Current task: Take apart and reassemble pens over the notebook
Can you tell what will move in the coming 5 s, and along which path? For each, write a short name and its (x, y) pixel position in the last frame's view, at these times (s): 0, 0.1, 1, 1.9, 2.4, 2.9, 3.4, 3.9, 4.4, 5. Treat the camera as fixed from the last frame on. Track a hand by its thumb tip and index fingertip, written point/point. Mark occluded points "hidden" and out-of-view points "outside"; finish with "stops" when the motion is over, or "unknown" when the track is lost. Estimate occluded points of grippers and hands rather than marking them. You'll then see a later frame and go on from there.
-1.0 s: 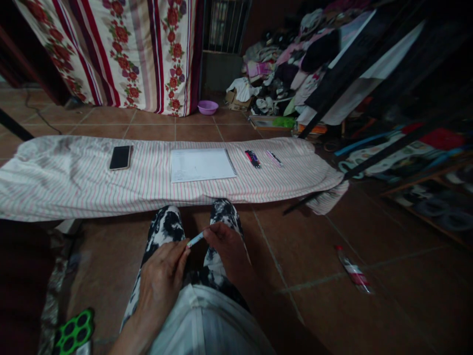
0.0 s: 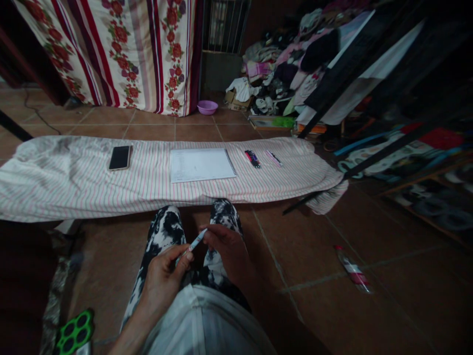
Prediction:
pale green pen: (194, 244) (195, 244) (194, 241) (195, 240) (195, 241) (195, 245) (197, 246) (201, 244) (203, 241) (205, 241)
left hand: (192, 254)/(194, 251) (191, 253)/(194, 250) (188, 253)/(191, 242) (191, 253)/(194, 245) (190, 253)/(194, 246) (194, 252)/(197, 247) (199, 254)/(202, 248) (200, 254)/(203, 250) (201, 250)/(205, 249) (203, 251)/(202, 232)
right hand: (205, 234)/(199, 228) (205, 234)/(200, 229) (205, 230)/(204, 234) (205, 232)/(200, 230) (205, 230)/(201, 229) (206, 229)/(202, 229) (207, 230)/(202, 228) (210, 229)/(204, 231) (212, 224)/(205, 230) (219, 219)/(214, 221)

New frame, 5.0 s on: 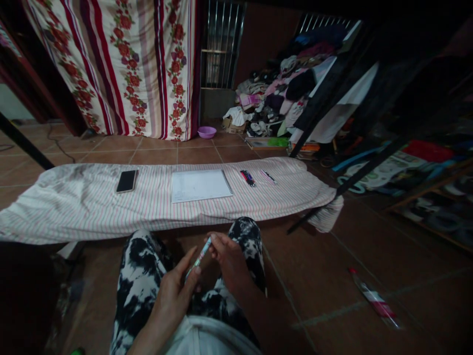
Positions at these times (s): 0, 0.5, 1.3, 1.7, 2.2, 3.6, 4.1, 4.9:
pale green pen: (200, 256) (200, 247) (195, 184) (201, 177) stops
left hand: (198, 266)/(198, 248) (200, 270)/(208, 250) (194, 187)/(199, 178) (201, 180)/(204, 171) (203, 183)/(205, 173) (202, 190)/(204, 180) (201, 186)/(203, 179) (199, 187)/(201, 180)
right hand: (212, 235)/(208, 237) (210, 219)/(207, 225) (200, 175)/(196, 176) (204, 172)/(201, 171) (204, 173)/(200, 172) (204, 175)/(203, 171) (204, 176)/(202, 172) (202, 177)/(199, 173)

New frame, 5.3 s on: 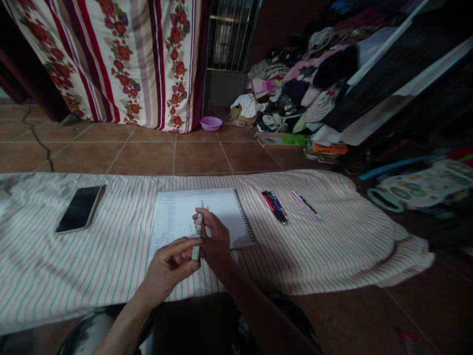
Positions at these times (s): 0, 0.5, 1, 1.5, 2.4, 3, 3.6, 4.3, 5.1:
pale green pen: (198, 233) (200, 235) (208, 234) (207, 237) (228, 220) stops
left hand: (199, 263)/(203, 244) (199, 269)/(203, 242) (200, 275)/(202, 234) (200, 269)/(204, 244) (198, 258)/(207, 254) stops
right hand: (200, 220)/(195, 211) (199, 224)/(196, 213) (204, 221)/(202, 211) (205, 225)/(200, 213) (216, 222)/(216, 232) (219, 223)/(217, 229) (218, 224)/(217, 230) (219, 225)/(219, 232) (218, 226)/(216, 228)

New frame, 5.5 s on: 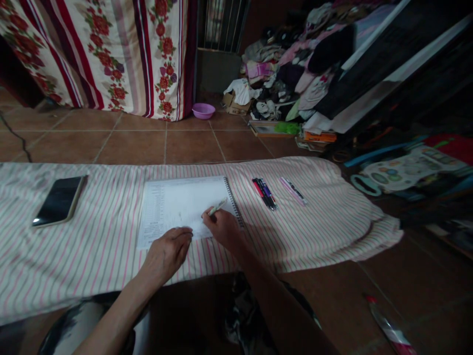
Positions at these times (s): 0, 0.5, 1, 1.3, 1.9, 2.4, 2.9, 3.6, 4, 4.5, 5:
pale green pen: (214, 210) (210, 210) (209, 209) (205, 207) (193, 215) (195, 208) (195, 210) (194, 214) (194, 212) stops
left hand: (189, 242)/(195, 239) (189, 241)/(195, 238) (188, 234)/(195, 234) (184, 223)/(188, 219) (185, 216)/(186, 210) (191, 226)/(194, 213) (192, 232)/(196, 217) (194, 236)/(197, 218) (192, 232)/(192, 213) (191, 229)/(191, 214) (190, 225)/(189, 220)
right hand: (205, 214)/(205, 219) (202, 214)/(202, 218) (201, 212)/(199, 216) (198, 207)/(198, 206) (190, 212)/(185, 198) (199, 208)/(194, 191) (203, 204)/(194, 191) (202, 206)/(191, 195) (200, 202)/(193, 194) (198, 202)/(192, 194) (195, 203)/(190, 195)

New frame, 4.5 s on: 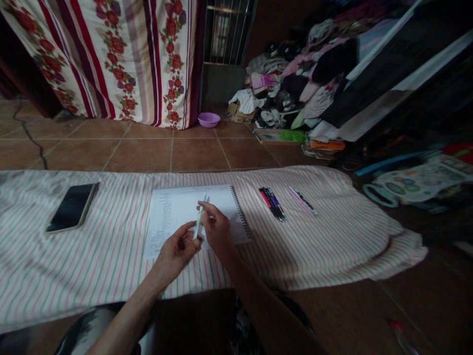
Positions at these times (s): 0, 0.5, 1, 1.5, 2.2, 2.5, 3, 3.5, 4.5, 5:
pale green pen: (199, 220) (198, 220) (193, 221) (197, 221) (198, 220) (198, 220) (203, 213) (215, 199) (244, 204) (259, 207)
left hand: (198, 239)/(197, 224) (196, 235)/(195, 230) (197, 235)/(197, 232) (198, 237)/(195, 229) (197, 242)/(196, 226) (198, 242)/(196, 227) (199, 239)/(199, 230) (194, 239)/(197, 232) (212, 246)/(215, 238) (210, 246)/(213, 238)
right hand: (205, 212)/(199, 203) (202, 213)/(196, 205) (196, 218)/(188, 211) (201, 213)/(194, 207) (201, 213)/(195, 206) (198, 215)/(195, 206) (202, 214)/(206, 201) (219, 208)/(217, 198) unknown

